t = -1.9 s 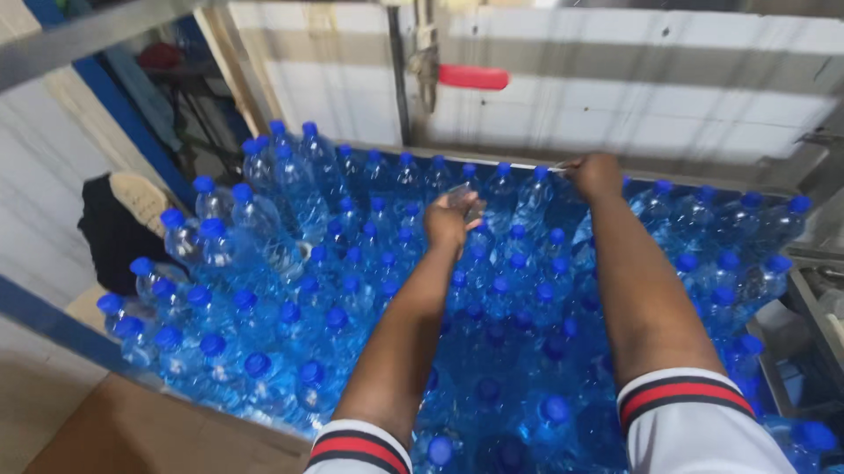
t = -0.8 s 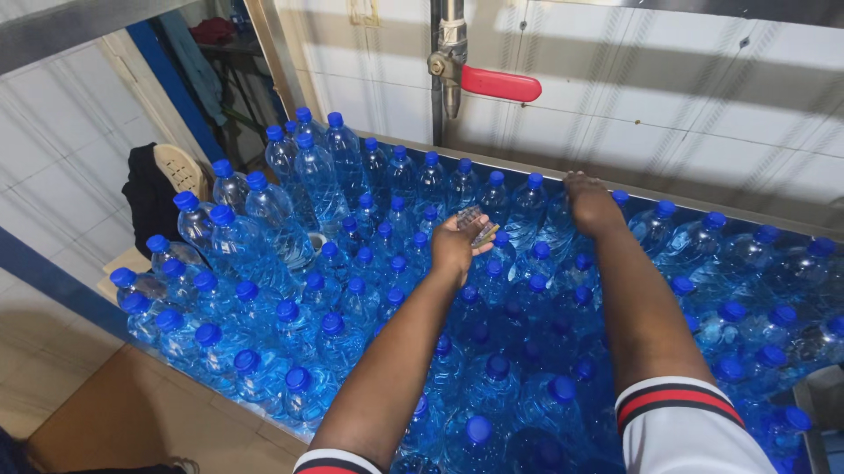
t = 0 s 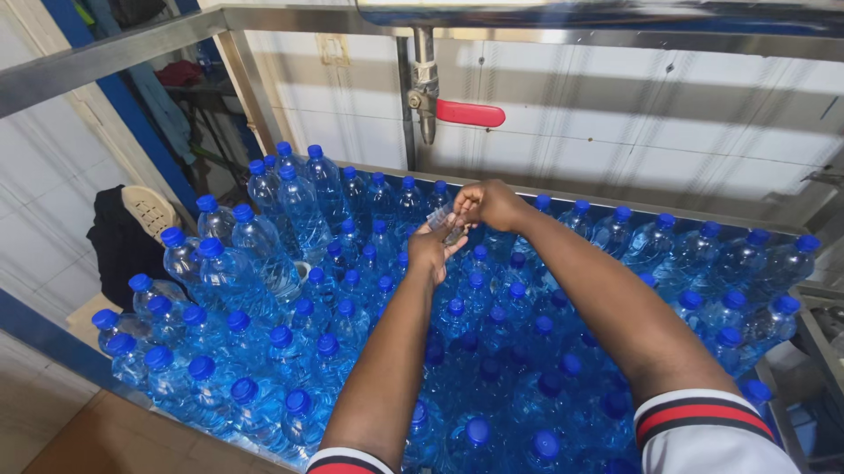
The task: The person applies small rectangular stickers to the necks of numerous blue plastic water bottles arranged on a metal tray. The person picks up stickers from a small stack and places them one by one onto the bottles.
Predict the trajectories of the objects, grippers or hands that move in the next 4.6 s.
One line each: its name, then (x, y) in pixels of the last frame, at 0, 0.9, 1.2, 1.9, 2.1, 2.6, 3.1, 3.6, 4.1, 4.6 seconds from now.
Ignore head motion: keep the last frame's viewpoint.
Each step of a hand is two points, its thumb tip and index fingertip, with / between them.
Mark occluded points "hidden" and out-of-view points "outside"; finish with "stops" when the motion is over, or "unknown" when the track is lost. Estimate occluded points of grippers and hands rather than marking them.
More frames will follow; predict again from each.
stack of small clear plastic stickers: (446, 224) (410, 230) (413, 228) (415, 224) (408, 226) (416, 218) stops
small clear plastic sticker: hidden hidden hidden hidden hidden (432, 210) (438, 196) (490, 192) (481, 192) hidden
left hand: (455, 218)/(452, 214) (419, 227)/(417, 222) (424, 225)/(421, 219) (427, 220)/(419, 214) (421, 222)/(411, 215) (427, 216)/(423, 210) (420, 219)/(416, 214) (425, 222)/(419, 216) stops
right hand: (455, 223)/(453, 214) (475, 199)/(468, 196) (513, 183)/(517, 187) (474, 197)/(476, 177) (428, 229)/(425, 208) (435, 214)/(435, 206) (444, 207)/(443, 201) (489, 194)/(490, 189) (482, 192)/(480, 188) (476, 187)/(475, 183)

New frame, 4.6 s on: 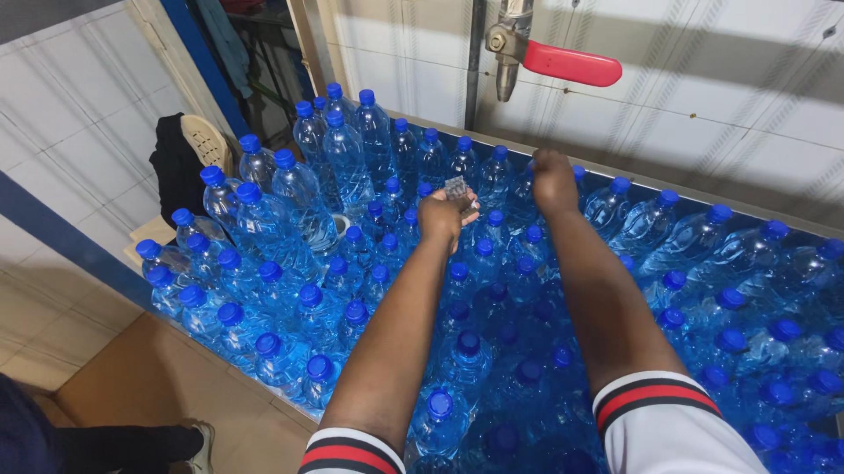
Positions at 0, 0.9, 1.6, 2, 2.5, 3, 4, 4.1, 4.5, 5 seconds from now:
stack of small clear plastic stickers: (458, 194) (474, 183) (483, 190) (584, 259) (703, 349) (673, 396) (626, 444) (630, 445) (642, 398) (656, 381)
left hand: (472, 196)/(467, 189) (487, 185)/(484, 177) (508, 199)/(505, 190) (601, 276)/(606, 254) (750, 373)/(734, 351) (701, 427)/(703, 406) (630, 472)/(649, 454) (635, 473)/(653, 449) (663, 431)/(666, 402) (689, 411)/(684, 377)
right hand: (534, 162)/(533, 158) (547, 197)/(541, 184) outside outside (709, 391)/(761, 379) (704, 440)/(705, 440) outside outside outside outside/(704, 449)

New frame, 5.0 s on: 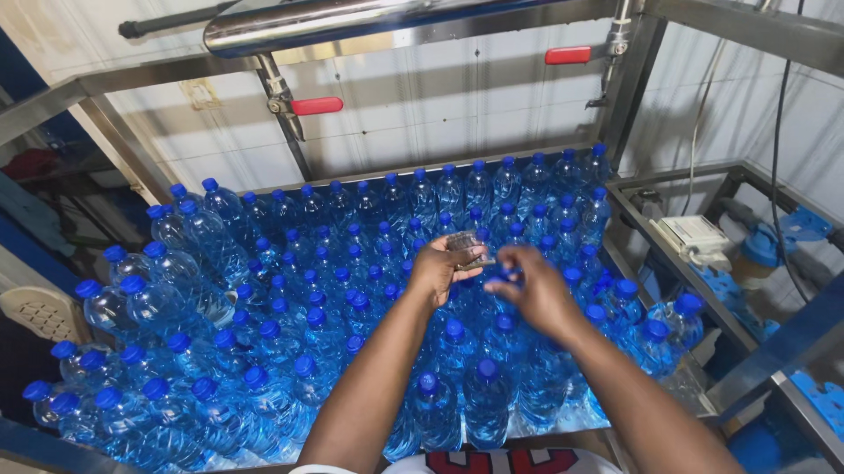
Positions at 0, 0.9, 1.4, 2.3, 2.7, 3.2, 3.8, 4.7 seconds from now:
stack of small clear plastic stickers: (464, 248) (466, 259) (442, 249) (436, 265) (421, 273) (421, 279) (402, 260) (404, 262)
left hand: (482, 251)/(476, 239) (477, 265)/(478, 253) (459, 250)/(455, 242) (448, 269)/(448, 259) (431, 277)/(432, 268) (431, 281)/(432, 276) (411, 262)/(409, 253) (414, 260)/(412, 254)
right hand: (494, 292)/(496, 264) (498, 267)/(490, 263) (495, 285)/(496, 280) (447, 282)/(450, 277) (434, 289)/(439, 282) (436, 294)/(425, 293) (449, 299)/(447, 294) (444, 289)/(444, 282)

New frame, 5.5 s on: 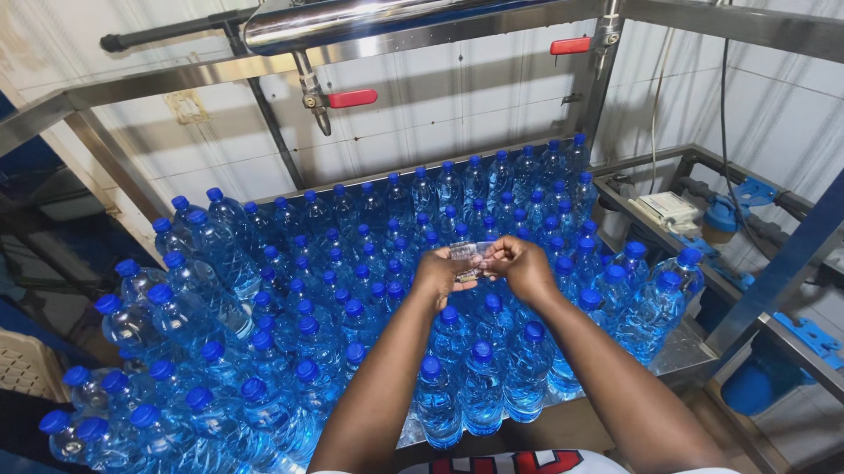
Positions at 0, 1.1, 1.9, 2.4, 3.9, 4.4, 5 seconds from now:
stack of small clear plastic stickers: (466, 258) (453, 259) (480, 268) (481, 268) (464, 226) (463, 218) (460, 220)
left hand: (477, 261)/(472, 252) (464, 260)/(458, 252) (494, 268)/(490, 257) (499, 272)/(494, 262) (478, 218)/(472, 212) (475, 211)/(467, 206) (467, 216)/(463, 211)
right hand: (485, 265)/(488, 255) (505, 296)/(500, 296) (500, 284)/(508, 265) (515, 276)/(517, 270) (491, 238)/(493, 219) (489, 211)/(486, 202) (491, 201)/(485, 205)

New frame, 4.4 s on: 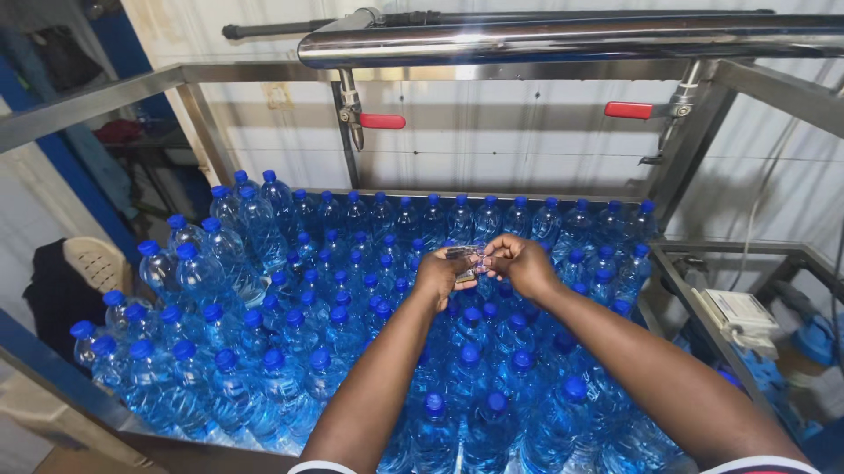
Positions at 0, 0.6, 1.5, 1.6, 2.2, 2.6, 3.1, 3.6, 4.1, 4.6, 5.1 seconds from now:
left hand: (476, 257)/(472, 250) (465, 261)/(464, 254) (462, 260)/(460, 252) (461, 260)/(459, 252) (464, 261)/(462, 252) (462, 253)/(459, 244) (469, 256)/(471, 248) (461, 258)/(466, 254) (462, 244)/(467, 239) (469, 245)/(471, 238) (468, 254)/(470, 246)
right hand: (486, 262)/(486, 253) (485, 253)/(479, 256) (508, 284)/(505, 286) (509, 286)/(507, 289) (496, 290)/(495, 279) (498, 294)/(491, 276) (477, 254)/(480, 249) (486, 272)/(485, 273) (486, 299)/(475, 306) (483, 308)/(479, 307) (486, 320)/(475, 305)

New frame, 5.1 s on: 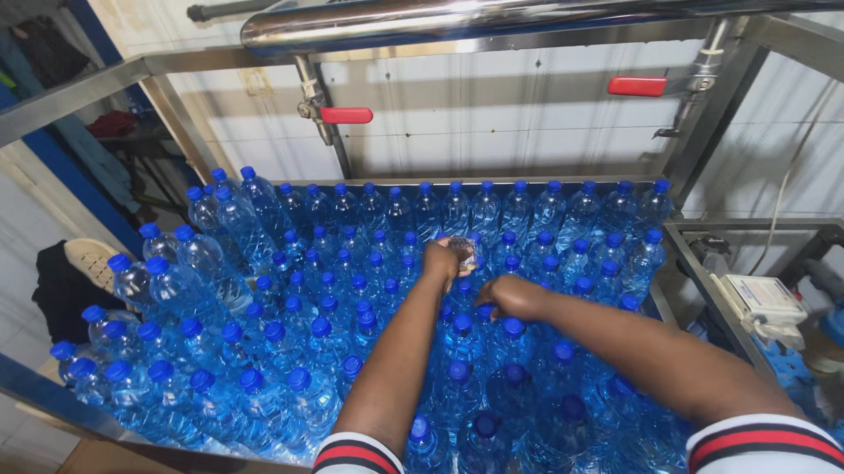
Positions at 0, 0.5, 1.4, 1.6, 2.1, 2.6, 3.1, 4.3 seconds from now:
right hand: (491, 323)/(479, 307) (493, 263)/(494, 251) (489, 242)/(486, 247) (506, 248)/(500, 245) (517, 250)/(513, 252) (495, 253)/(502, 235) (477, 248)/(483, 233) (514, 230)/(513, 230)

